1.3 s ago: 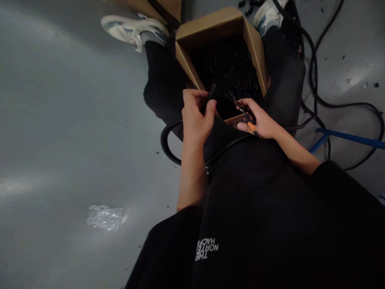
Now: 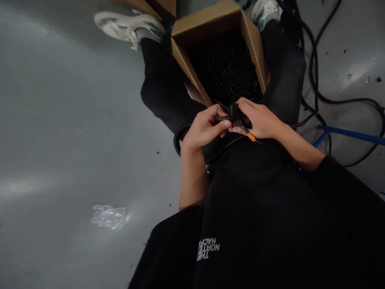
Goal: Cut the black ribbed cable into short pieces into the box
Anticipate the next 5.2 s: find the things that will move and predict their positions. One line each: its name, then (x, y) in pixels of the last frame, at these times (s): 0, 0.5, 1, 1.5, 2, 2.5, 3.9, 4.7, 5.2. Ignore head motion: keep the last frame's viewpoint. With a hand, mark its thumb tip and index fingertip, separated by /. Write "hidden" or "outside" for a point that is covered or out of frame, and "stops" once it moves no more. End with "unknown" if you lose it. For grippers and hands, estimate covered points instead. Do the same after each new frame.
black ribbed cable: (177, 141) (169, 140) (169, 137) (176, 139) (147, 145) (175, 140) (147, 147) (166, 137) (172, 138)
black and orange scissors: (240, 123) (241, 115) (240, 113) (239, 116) (242, 114) (238, 114) (240, 112) (243, 111) (244, 114)
left hand: (230, 124)/(221, 122) (214, 104)/(207, 98) (224, 105)/(216, 100) (227, 114)/(223, 110) (221, 108)/(215, 105) (225, 98)/(217, 94) (222, 107)/(218, 105) (227, 101)/(222, 99) (226, 106)/(224, 108)
right hand: (233, 129)/(230, 113) (240, 121)/(234, 110) (234, 120)/(233, 108) (234, 123)/(234, 111) (235, 120)/(237, 110) (235, 115)/(232, 105) (231, 119)/(232, 109) (236, 115)/(234, 103) (236, 118)/(233, 106)

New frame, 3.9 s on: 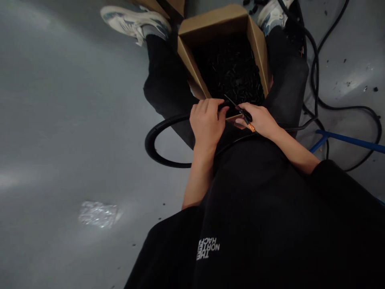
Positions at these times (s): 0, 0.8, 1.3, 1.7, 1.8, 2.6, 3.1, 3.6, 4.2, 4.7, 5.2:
black ribbed cable: (149, 144) (169, 134) (175, 136) (156, 141) (160, 140) (178, 138) (175, 140) (161, 144) (178, 138) (184, 137) (180, 137)
left hand: (226, 107)/(222, 105) (232, 102)/(226, 100) (231, 107)/(228, 109) (226, 104)/(221, 102) (221, 100)/(216, 98) (236, 110)/(228, 111) (235, 107)/(227, 111) (234, 108)/(230, 110) (224, 101)/(221, 98) (231, 107)/(228, 108) (230, 108)/(226, 110)

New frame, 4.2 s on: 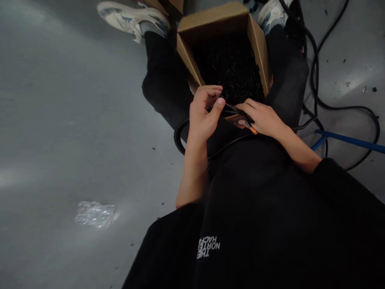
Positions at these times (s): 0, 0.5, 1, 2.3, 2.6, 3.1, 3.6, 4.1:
black ribbed cable: (177, 136) (183, 136) (180, 136) (181, 134) (189, 132) (178, 133) (177, 136) (184, 131)
left hand: (224, 99)/(221, 97) (231, 105)/(228, 106) (231, 106)/(226, 108) (229, 104)/(222, 90) (236, 115)/(232, 113) (235, 108)/(229, 108) (222, 98)/(217, 94) (227, 100)/(222, 92)

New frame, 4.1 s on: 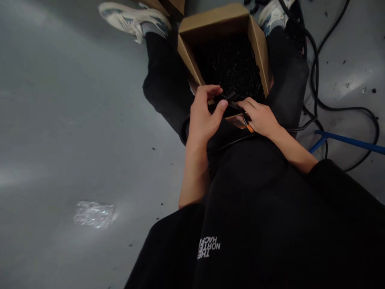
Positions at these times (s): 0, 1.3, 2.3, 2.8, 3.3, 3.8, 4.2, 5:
black ribbed cable: (185, 132) (190, 134) (220, 108) (195, 134) (185, 134) (219, 99) (220, 104) (219, 103)
left hand: (228, 101)/(223, 93) (222, 99)/(219, 94) (233, 106)/(230, 106) (236, 107)/(235, 109) (229, 104)/(225, 102) (231, 99)/(226, 91) (231, 104)/(230, 103) (227, 102)/(224, 98)

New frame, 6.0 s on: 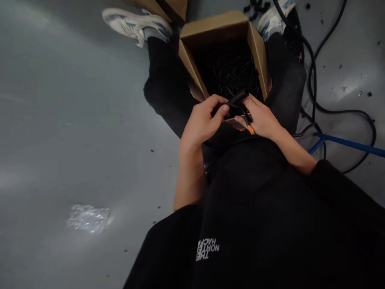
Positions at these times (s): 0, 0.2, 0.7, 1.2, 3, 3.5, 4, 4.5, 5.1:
black ribbed cable: (218, 108) (216, 105) (221, 109) (221, 107) hidden hidden (164, 163) (149, 131) (160, 134)
black and orange scissors: (245, 116) (243, 112) (246, 117) (242, 111) (251, 129) (254, 130) (229, 143) (256, 118) (251, 115)
right hand: (233, 117)/(232, 104) (232, 116)/(232, 102) (235, 116)/(234, 103) (234, 115)/(233, 104) (245, 133)/(240, 124) (250, 135)/(246, 127) (222, 145)/(215, 139) (247, 124)/(245, 114) (240, 119)/(238, 111)

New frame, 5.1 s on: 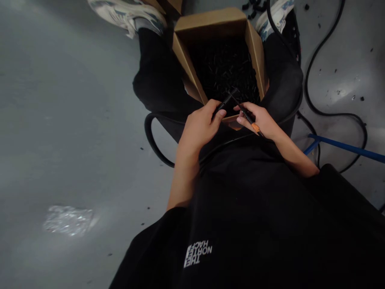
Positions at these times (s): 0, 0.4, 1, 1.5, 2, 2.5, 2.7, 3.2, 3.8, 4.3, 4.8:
black ribbed cable: (149, 132) (149, 132) (120, 120) (145, 140) (148, 137) (145, 137) (145, 137) (144, 139) (145, 140) (143, 142) (147, 141)
left hand: (224, 110)/(222, 108) (233, 113)/(233, 112) (225, 108)/(224, 105) (221, 99)/(214, 97) (230, 108)/(214, 98) (228, 108)/(226, 107) (230, 110)/(229, 110) (229, 108)/(230, 110) (226, 104)/(225, 110) (223, 99)/(223, 115) (228, 108)/(226, 107)

